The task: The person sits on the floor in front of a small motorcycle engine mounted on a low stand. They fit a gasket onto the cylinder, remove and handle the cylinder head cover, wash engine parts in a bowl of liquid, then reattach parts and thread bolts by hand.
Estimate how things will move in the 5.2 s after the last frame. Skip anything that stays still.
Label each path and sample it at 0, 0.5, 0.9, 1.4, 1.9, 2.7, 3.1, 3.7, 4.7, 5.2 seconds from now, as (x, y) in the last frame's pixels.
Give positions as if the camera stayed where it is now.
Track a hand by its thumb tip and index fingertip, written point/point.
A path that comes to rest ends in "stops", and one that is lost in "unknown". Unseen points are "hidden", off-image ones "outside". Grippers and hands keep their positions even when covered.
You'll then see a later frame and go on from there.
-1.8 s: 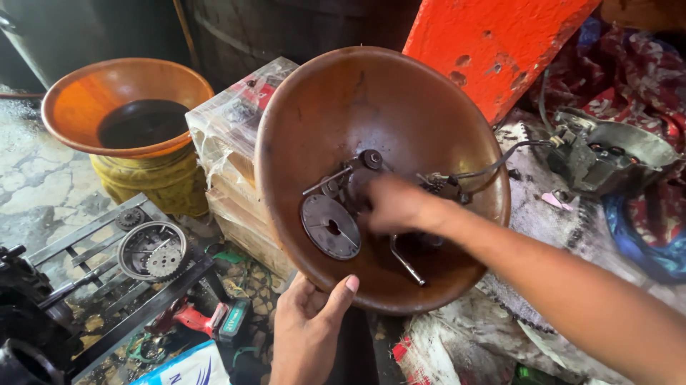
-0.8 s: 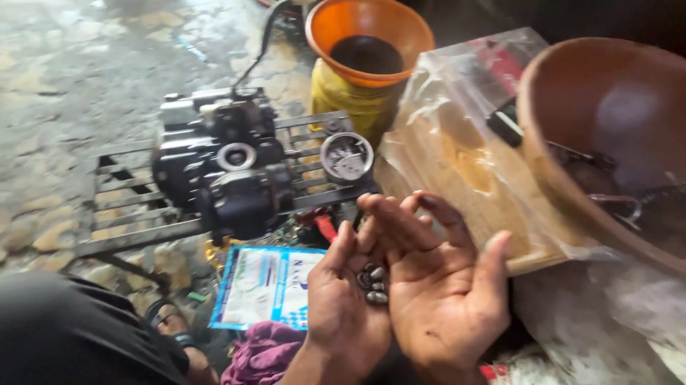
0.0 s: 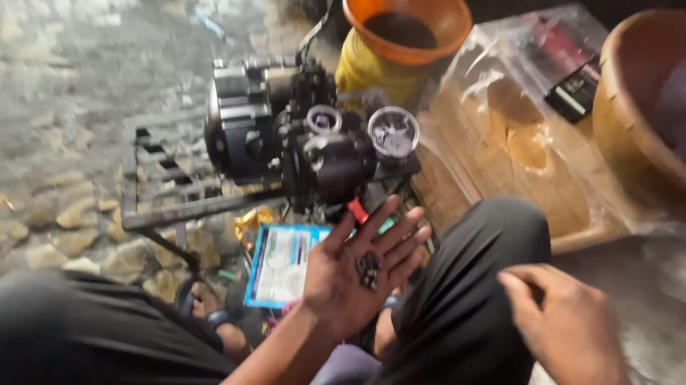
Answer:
handful of metal nuts and washers: (368, 269) (366, 310) (354, 308) (342, 295) (342, 294) (361, 299) (362, 302) (331, 291) hidden hidden
left hand: (350, 220)/(396, 206) (346, 238)/(403, 243) (345, 244)/(391, 247) (337, 241)/(379, 250) (340, 240)/(381, 248) (344, 239)/(400, 245) (352, 239)/(408, 248) (320, 239)/(360, 240) (313, 221)/(314, 213) (316, 219)/(310, 212)
right hand: (511, 289)/(522, 287) (373, 302)/(371, 287) (364, 296)/(359, 282) (369, 175)/(365, 169) (366, 178)/(359, 164) (377, 305)/(371, 284) (366, 302)/(369, 286) (374, 224)/(370, 215) (355, 265)/(349, 257) (347, 276)/(341, 271)

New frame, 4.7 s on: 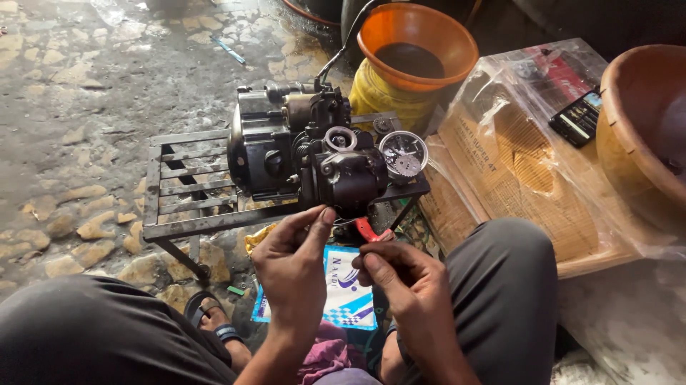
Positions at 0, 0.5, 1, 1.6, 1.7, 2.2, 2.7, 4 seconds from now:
handful of metal nuts and washers: hidden hidden hidden (370, 308) (368, 308) (345, 292) stops
left hand: (326, 215)/(327, 207) (330, 213)/(323, 206) (325, 227)/(318, 215) (333, 238)/(402, 237) (329, 238)/(399, 232) (310, 237)/(363, 236) (308, 236)/(362, 233) (342, 241)/(336, 275)
right hand: (369, 260)/(362, 252) (361, 271)/(354, 266) (375, 272)/(366, 265) (377, 292)/(371, 277) (375, 292)/(374, 281) (386, 200)/(381, 198) (376, 212)/(381, 194) (344, 172)/(336, 163)

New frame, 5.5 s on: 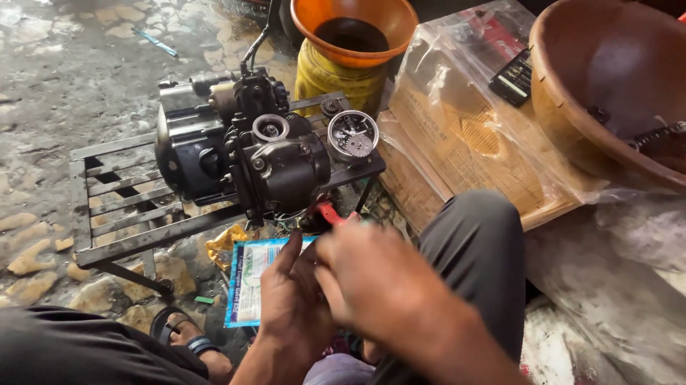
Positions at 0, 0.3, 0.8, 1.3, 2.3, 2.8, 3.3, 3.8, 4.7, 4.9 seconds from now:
left hand: (296, 230)/(338, 222) (308, 232)/(362, 236) (326, 247)/(375, 256) (289, 254)/(300, 261) (305, 252)/(316, 261) (308, 253)/(318, 263) (307, 253)/(317, 264) (311, 256)/(320, 267) stops
right hand: (321, 274)/(334, 274) (335, 291)/(331, 279) (331, 288)/(329, 273) (321, 187)/(323, 177) (320, 193)/(320, 182) (317, 190)/(315, 184) (313, 190)/(316, 174) (314, 192)/(319, 187) stops

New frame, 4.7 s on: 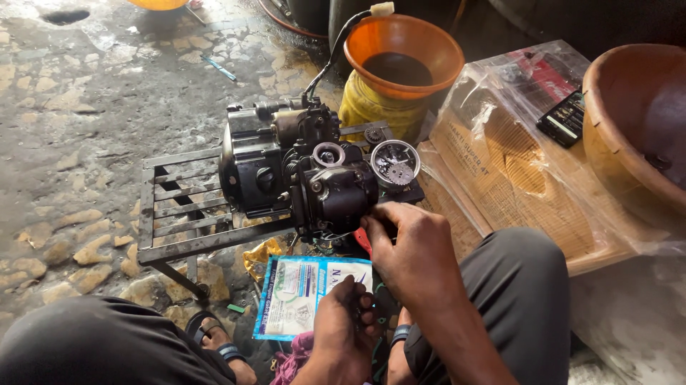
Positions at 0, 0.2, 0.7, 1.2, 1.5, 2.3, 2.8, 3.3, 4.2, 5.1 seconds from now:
handful of metal nuts and washers: hidden hidden (355, 316) (360, 308) (363, 303) hidden hidden hidden hidden hidden
left hand: (351, 279)/(359, 290) (350, 279)/(359, 290) (350, 281)/(363, 286) (371, 293)/(382, 266) (354, 272)/(380, 258) (346, 292)/(352, 280) (355, 264)/(360, 261) (325, 241)/(308, 225) (324, 237)/(320, 222) (323, 232)/(318, 220)
right hand: (367, 218)/(369, 209) (368, 218)/(370, 213) (367, 220)/(370, 217) (369, 220)/(372, 218) (380, 245)/(382, 232) (368, 179)/(368, 167) (365, 177)/(371, 172) (363, 177)/(367, 172) (366, 179)/(364, 167) (365, 174)/(370, 171)

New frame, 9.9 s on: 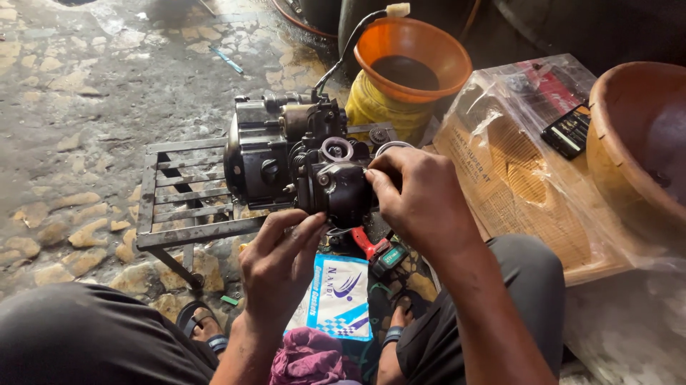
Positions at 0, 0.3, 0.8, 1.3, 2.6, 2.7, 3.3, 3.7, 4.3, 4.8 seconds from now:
left hand: (321, 227)/(319, 215) (321, 226)/(319, 216) (323, 227)/(312, 211) (318, 225)/(316, 209) (289, 259)/(330, 266) (289, 260)/(326, 262) (352, 273)/(369, 287) (305, 173)/(309, 153) (325, 192)/(326, 178) (326, 182)/(335, 175)
right hand: (370, 172)/(373, 167) (367, 170)/(374, 169) (363, 168)/(372, 172) (365, 165)/(374, 170) (324, 317)/(323, 301) (335, 278)/(334, 260) (331, 181)/(334, 171) (330, 181)/(332, 172) (344, 200)/(333, 177) (365, 271)/(388, 271)

